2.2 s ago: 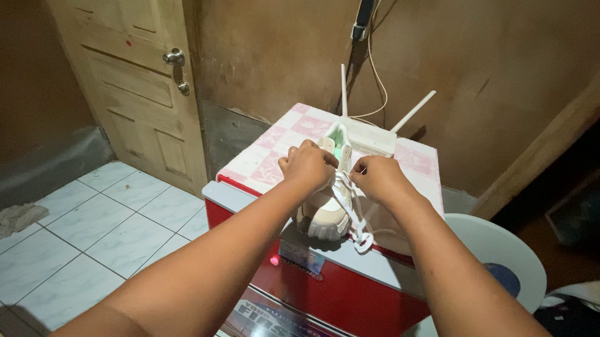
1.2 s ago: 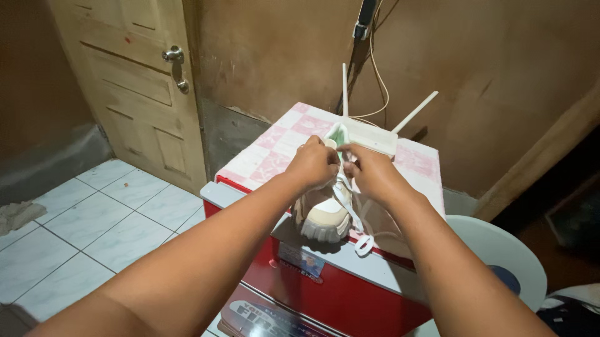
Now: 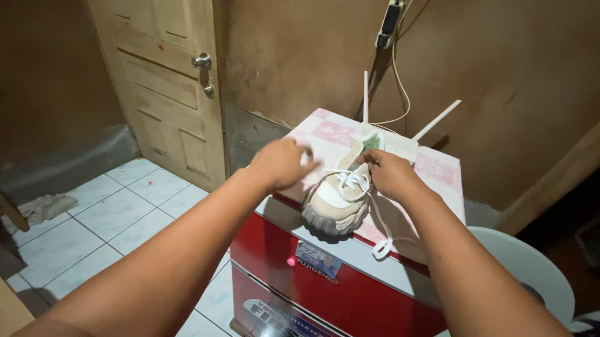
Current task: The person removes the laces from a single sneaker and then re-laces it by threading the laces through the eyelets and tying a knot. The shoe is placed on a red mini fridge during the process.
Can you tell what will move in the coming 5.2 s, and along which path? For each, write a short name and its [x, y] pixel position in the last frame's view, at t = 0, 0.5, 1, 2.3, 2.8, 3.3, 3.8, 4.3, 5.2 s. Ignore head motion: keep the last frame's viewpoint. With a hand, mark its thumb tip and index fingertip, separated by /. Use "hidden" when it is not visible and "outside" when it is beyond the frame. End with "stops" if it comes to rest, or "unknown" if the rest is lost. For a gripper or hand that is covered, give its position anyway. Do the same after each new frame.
beige and white sneaker: [343, 187] [342, 188] [344, 191] [346, 184] [349, 190] [358, 198] [359, 194] [356, 196] [355, 198]
white shoelace: [351, 180] [349, 177] [350, 179] [352, 174] [356, 180] [383, 173] [369, 180] [361, 181] [355, 205]
left hand: [314, 164]/[304, 160] [279, 109]/[288, 117] [328, 161]/[325, 160] [322, 125]/[325, 142] [318, 147]/[325, 160] [378, 190]/[369, 199] [370, 172]/[367, 166] [358, 172]/[361, 171] [343, 198]/[350, 201]
right hand: [370, 166]/[360, 164] [366, 166]/[358, 164] [365, 167]/[358, 166] [415, 159]/[405, 175] [430, 148]/[417, 153] [416, 141]/[414, 144] [381, 138]/[373, 148] [369, 125]/[355, 149] [353, 206]/[345, 189]

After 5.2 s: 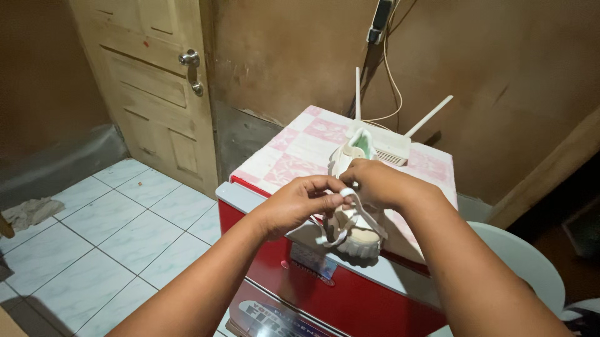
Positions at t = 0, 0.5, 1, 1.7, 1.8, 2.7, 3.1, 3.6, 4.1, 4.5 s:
beige and white sneaker: [355, 198] [353, 197] [350, 193] [351, 193] [352, 193] [351, 190] [351, 190] [350, 189] [348, 190] [355, 183]
white shoelace: [352, 204] [353, 199] [357, 213] [355, 180] [356, 180] [336, 167] [307, 165] [310, 171] [308, 183] [321, 170]
left hand: [342, 198]/[348, 201] [332, 204]/[340, 205] [352, 229]/[359, 227] [281, 147]/[288, 147] [274, 136]/[281, 139] [323, 158]/[329, 150] [282, 133]/[287, 130] [247, 136]/[255, 136] [270, 137]/[278, 133] [319, 155]/[327, 158]
right hand: [351, 205]/[342, 188] [369, 173]/[364, 168] [354, 185]/[353, 176] [440, 172]/[434, 170] [444, 179]/[441, 176] [343, 157]/[346, 154] [317, 182]/[318, 176] [340, 191]/[340, 186] [343, 177]/[342, 174] [321, 177]/[321, 185]

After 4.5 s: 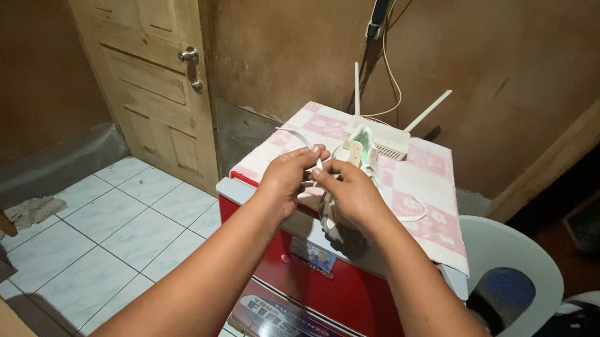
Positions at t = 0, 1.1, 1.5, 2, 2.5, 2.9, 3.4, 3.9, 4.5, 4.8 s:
beige and white sneaker: [351, 178] [349, 189] [347, 192] [348, 192] [353, 190] stops
white shoelace: [317, 165] [349, 181] [348, 181] [349, 179] [360, 170] [355, 176] stops
left hand: [314, 150]/[323, 153] [336, 165]/[337, 159] [341, 167]/[336, 160] [351, 166]/[366, 147] [340, 166]/[350, 153] [341, 167]/[349, 154] [330, 165]/[349, 153] [338, 168]/[348, 151] [336, 166]/[350, 152] [344, 162]/[348, 153]
right hand: [316, 171]/[317, 180] [359, 172]/[357, 168] [353, 173]/[355, 164] [355, 172]/[359, 164] [416, 156]/[417, 160] [368, 169]/[364, 159] [422, 137]/[426, 136] [355, 169]/[355, 163] [366, 160]/[368, 148] [363, 170]/[365, 164]

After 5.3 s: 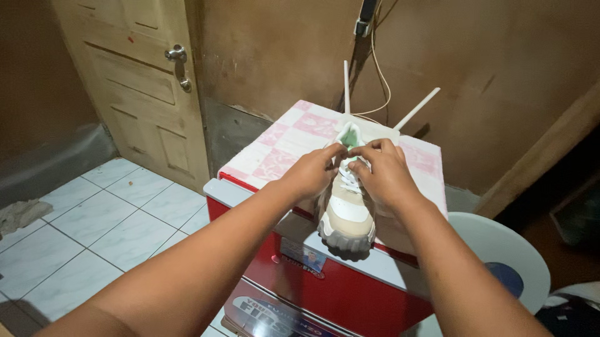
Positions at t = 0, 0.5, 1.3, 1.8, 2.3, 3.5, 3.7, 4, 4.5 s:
white shoelace: [349, 175] [352, 186] [361, 171] [355, 172] [353, 175] [365, 167] [363, 167] [364, 169] [348, 174]
left hand: [338, 172]/[344, 156] [323, 179]/[346, 158] [345, 171]/[345, 163] [353, 115]/[358, 120] [249, 135]/[255, 137] [360, 168]/[363, 152] [362, 161]/[361, 155] [363, 171]/[357, 158] [335, 119]/[341, 127]
right hand: [352, 167]/[352, 158] [351, 167]/[348, 169] [393, 125]/[381, 137] [400, 168]/[394, 172] [386, 195]/[383, 197] [385, 116]/[395, 107] [386, 115]/[397, 108] [378, 116]/[386, 106] [360, 164]/[359, 156]

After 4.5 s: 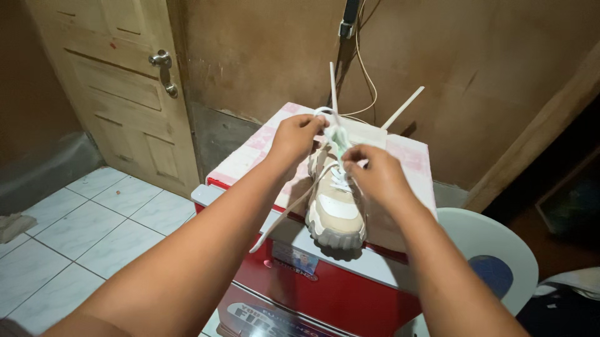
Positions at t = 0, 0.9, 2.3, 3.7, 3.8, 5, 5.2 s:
white shoelace: [336, 173] [337, 180] [313, 167] [335, 175] stops
left hand: [321, 120]/[328, 127] [330, 122]/[334, 131] [217, 134]/[225, 132] [327, 156]/[321, 157] [327, 155]/[321, 156] [333, 160]/[332, 140] [336, 155]/[343, 147]
right hand: [347, 164]/[346, 156] [318, 210]/[316, 194] [326, 161]/[326, 153] [349, 165]/[346, 160] [347, 165]/[345, 160] [344, 164]/[345, 159] [349, 163]/[351, 160]

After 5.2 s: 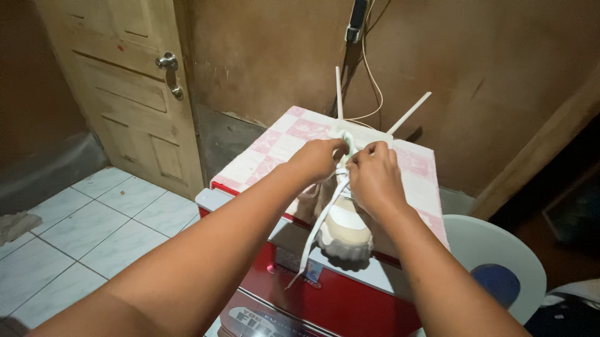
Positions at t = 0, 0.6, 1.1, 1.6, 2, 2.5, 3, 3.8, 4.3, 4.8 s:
left hand: [339, 159]/[346, 151] [324, 158]/[337, 149] [322, 163]/[337, 151] [325, 162]/[337, 150] [327, 159]/[337, 152] [324, 176]/[345, 150] [330, 186]/[345, 160] [331, 182]/[344, 161] [329, 180]/[342, 157] [339, 177]/[342, 158]
right hand: [352, 167]/[354, 164] [361, 167]/[357, 158] [406, 145]/[410, 144] [349, 168]/[348, 164] [371, 156]/[371, 153] [359, 178]/[361, 171] [340, 189]/[349, 170] [360, 170]/[363, 169] [345, 177]/[351, 167] [357, 173]/[348, 181]

